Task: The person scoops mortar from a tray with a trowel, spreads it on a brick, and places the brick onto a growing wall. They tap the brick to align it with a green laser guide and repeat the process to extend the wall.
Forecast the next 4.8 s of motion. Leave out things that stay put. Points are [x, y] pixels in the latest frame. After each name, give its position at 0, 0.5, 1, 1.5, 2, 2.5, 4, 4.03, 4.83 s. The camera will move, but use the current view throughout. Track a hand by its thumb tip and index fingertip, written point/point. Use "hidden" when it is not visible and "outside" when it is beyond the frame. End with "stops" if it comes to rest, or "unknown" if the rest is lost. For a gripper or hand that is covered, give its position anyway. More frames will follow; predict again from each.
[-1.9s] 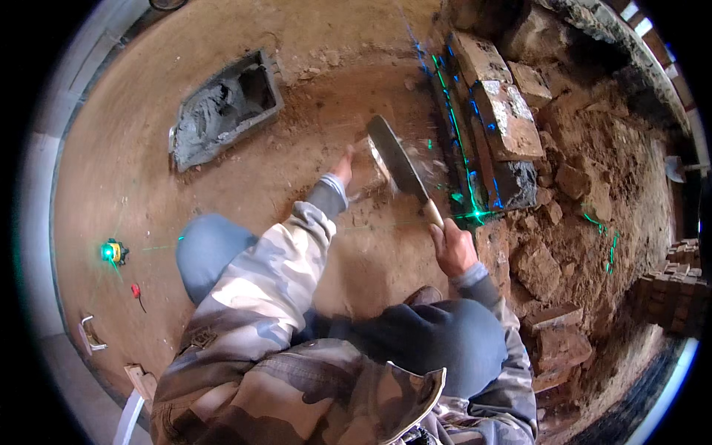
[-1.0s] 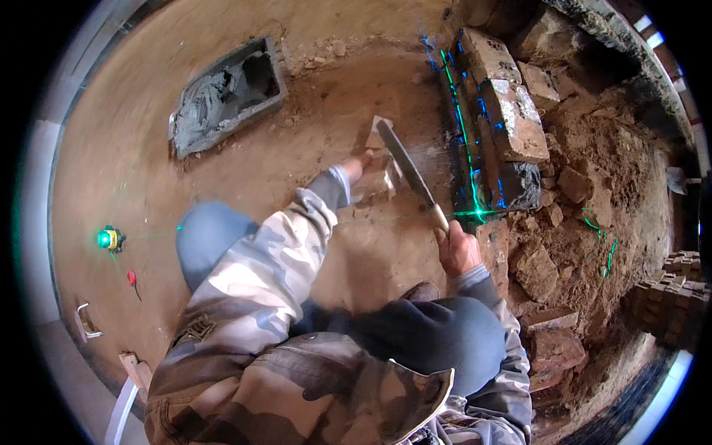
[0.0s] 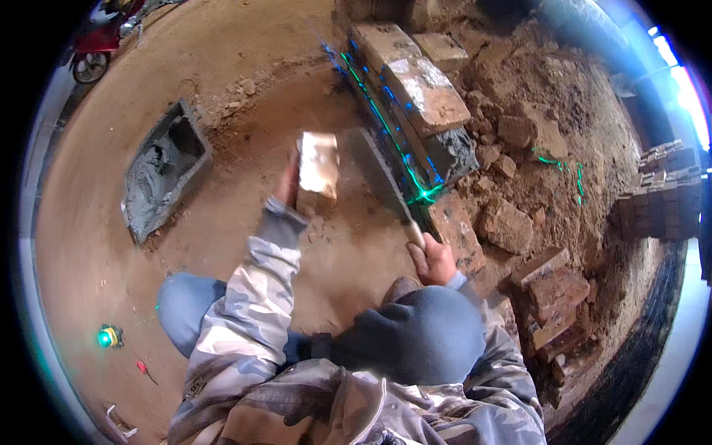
cleaver-shaped brick trowel with wooden handle: [392, 195] [502, 215] [517, 232] [522, 233] [517, 228] [540, 176] [487, 128] [481, 129] [506, 134]
cut half brick: [317, 171] [353, 146] [484, 166] [474, 157] [475, 151] [464, 151] [461, 151] [460, 154] [468, 152]
left hand: [292, 147]/[329, 146] [297, 122]/[374, 117] [491, 180]/[476, 140] [479, 159]/[466, 125] [483, 163]/[469, 119] [439, 91]/[414, 69] [446, 150]/[427, 170] [446, 150]/[426, 170] [449, 151]/[444, 129]
right hand: [408, 248]/[419, 249] [472, 268]/[463, 275] [486, 279]/[477, 286] [491, 278]/[481, 288] [491, 275]/[481, 286] [534, 240]/[525, 252] [517, 196]/[512, 182] [516, 196]/[511, 182] [530, 205]/[522, 197]

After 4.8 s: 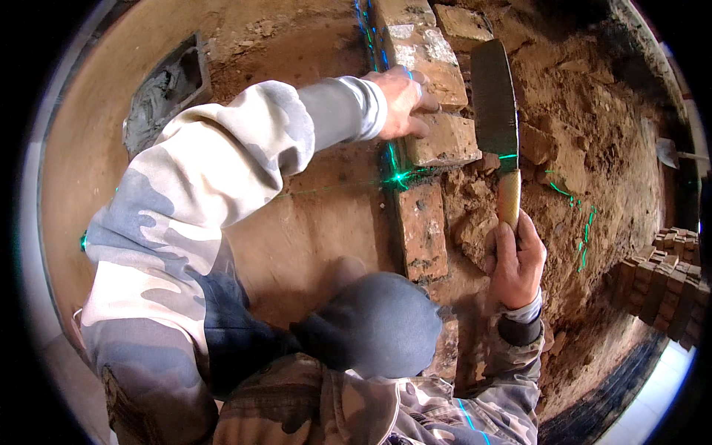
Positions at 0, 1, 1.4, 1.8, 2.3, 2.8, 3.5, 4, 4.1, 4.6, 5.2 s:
cleaver-shaped brick trowel with wooden handle: [501, 133] [472, 121] [475, 116] [461, 109] [458, 117] [491, 219] [454, 196] [531, 163] [518, 143] [502, 143] [475, 133]
left hand: [423, 134]/[429, 107] [424, 139]/[425, 109] [404, 117]/[392, 68] [418, 153]/[397, 103] [417, 150]/[399, 101] [437, 156]/[446, 112] [429, 154]/[441, 111] [429, 128]/[427, 87] [410, 109]/[397, 71] [370, 119]/[346, 83] [426, 154]/[410, 102]
right hand: [502, 228]/[497, 215] [481, 213]/[479, 203] [483, 210]/[483, 198] [471, 205]/[472, 187] [475, 208]/[480, 186] [528, 245]/[537, 236] [495, 218]/[505, 203] [545, 226]/[538, 229] [539, 201]/[520, 224] [531, 196]/[502, 212] [496, 184]/[473, 192]

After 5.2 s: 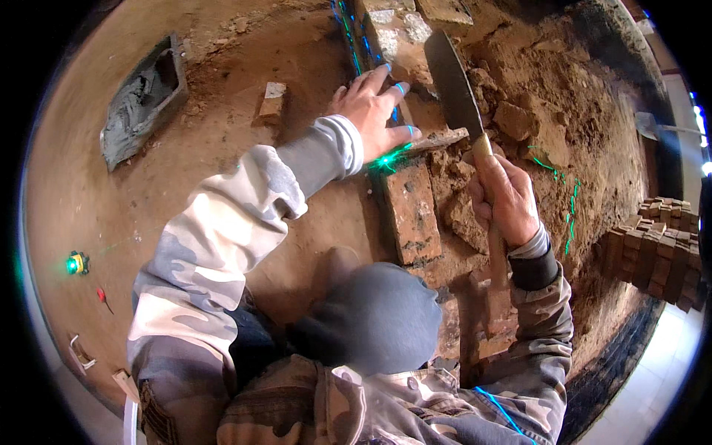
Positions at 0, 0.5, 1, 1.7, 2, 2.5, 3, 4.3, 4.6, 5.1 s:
cleaver-shaped brick trowel with wooden handle: [465, 109] [470, 112] [452, 219] [473, 197] [488, 197] [492, 157] [396, 215] [500, 142] [459, 178] [453, 143]
left hand: [416, 133]/[396, 84] [412, 133]/[399, 82] [418, 132]/[393, 75] [417, 129]/[394, 69] [416, 129]/[393, 68] [372, 177]/[349, 118] [285, 288]/[297, 244] [259, 275]/[267, 236] [255, 273]/[263, 234] [251, 271]/[258, 231]
right hand: [489, 156]/[466, 167] [489, 161]/[470, 171] [484, 259]/[486, 259] [496, 245]/[504, 249] [505, 255]/[516, 256] [500, 220]/[497, 224] [408, 262]/[420, 284] [491, 207]/[494, 216] [468, 246]/[484, 248] [459, 211]/[478, 224]

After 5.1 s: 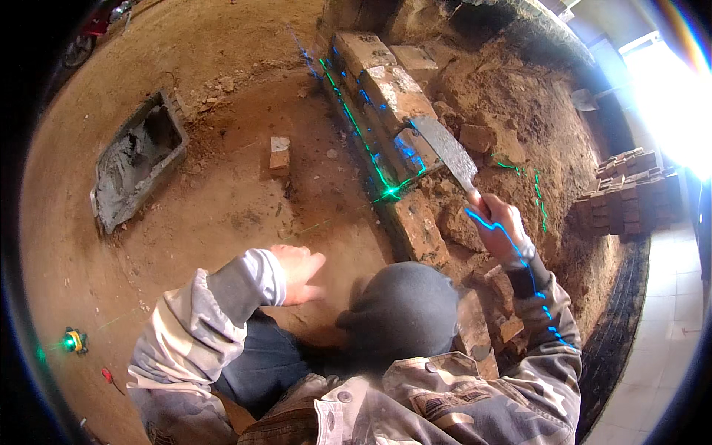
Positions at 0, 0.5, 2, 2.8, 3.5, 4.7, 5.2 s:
cleaver-shaped brick trowel with wooden handle: [455, 164] [431, 188] [427, 229] [396, 212] [401, 219] [478, 221] [185, 61]
left hand: [319, 297]/[313, 263] [325, 316]/[325, 278] [284, 307]/[304, 283] [244, 316]/[266, 279] [246, 310]/[272, 277] [325, 336]/[334, 305] [223, 342]/[232, 260]
right hand: [471, 208]/[485, 215] [455, 232]/[467, 246] [416, 246]/[409, 257] [387, 220]/[372, 225] [393, 226]/[378, 232] [463, 238]/[443, 246] [203, 94]/[212, 114]

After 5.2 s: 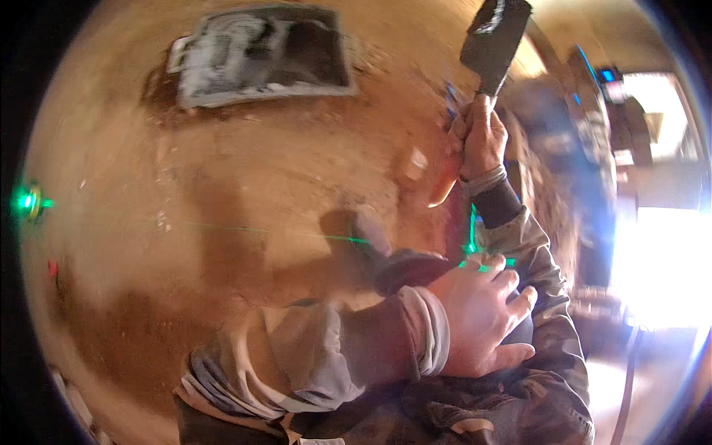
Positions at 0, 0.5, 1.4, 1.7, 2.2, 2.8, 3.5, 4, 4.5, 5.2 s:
cleaver-shaped brick trowel with wooden handle: [491, 61] [324, 20] [272, 86] [262, 81] [367, 88] [531, 234] [524, 217] [535, 163] [539, 169] [549, 188]
left hand: [523, 351]/[524, 290] [381, 256]/[354, 207] [359, 213]/[319, 179] [331, 228]/[303, 199] [400, 229]/[389, 212] [376, 230]/[368, 228] [490, 266]/[482, 266] [524, 243]/[517, 242] [554, 215]/[548, 211] [544, 197]/[539, 195]
right hand: [480, 102]/[463, 119] [322, 30]/[335, 30] [289, 77]/[303, 76] [289, 68]/[308, 79] [415, 110]/[414, 136] [539, 263]/[528, 280] [535, 235]/[527, 247] [555, 174]/[559, 169] [556, 200]/[553, 192] [554, 206]/[551, 208]

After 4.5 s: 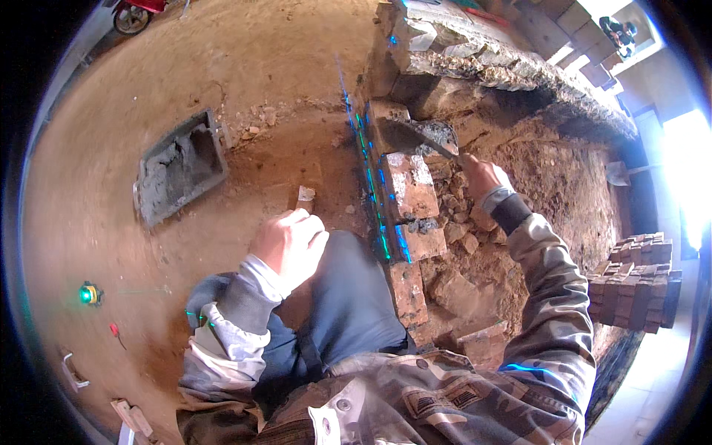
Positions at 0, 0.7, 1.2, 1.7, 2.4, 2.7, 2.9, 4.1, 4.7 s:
cleaver-shaped brick trowel with wooden handle: [431, 144] [473, 153] [467, 145] [432, 149] [408, 141] [409, 163] [464, 174] [441, 184] [506, 151]
left hand: [324, 234]/[318, 232] [311, 218]/[305, 218] [318, 216]/[311, 215] [319, 211]/[310, 211] [325, 213]/[315, 212] [315, 212]/[307, 211] [312, 215]/[305, 217] [325, 260]/[320, 258] [425, 287]/[417, 283]
right hand: [473, 169]/[468, 160] [487, 174]/[490, 176] [481, 164]/[487, 167] [462, 168]/[461, 164] [432, 154]/[436, 151] [428, 168]/[434, 167] [486, 192]/[485, 204] [446, 205]/[445, 215] [497, 195]/[500, 194]

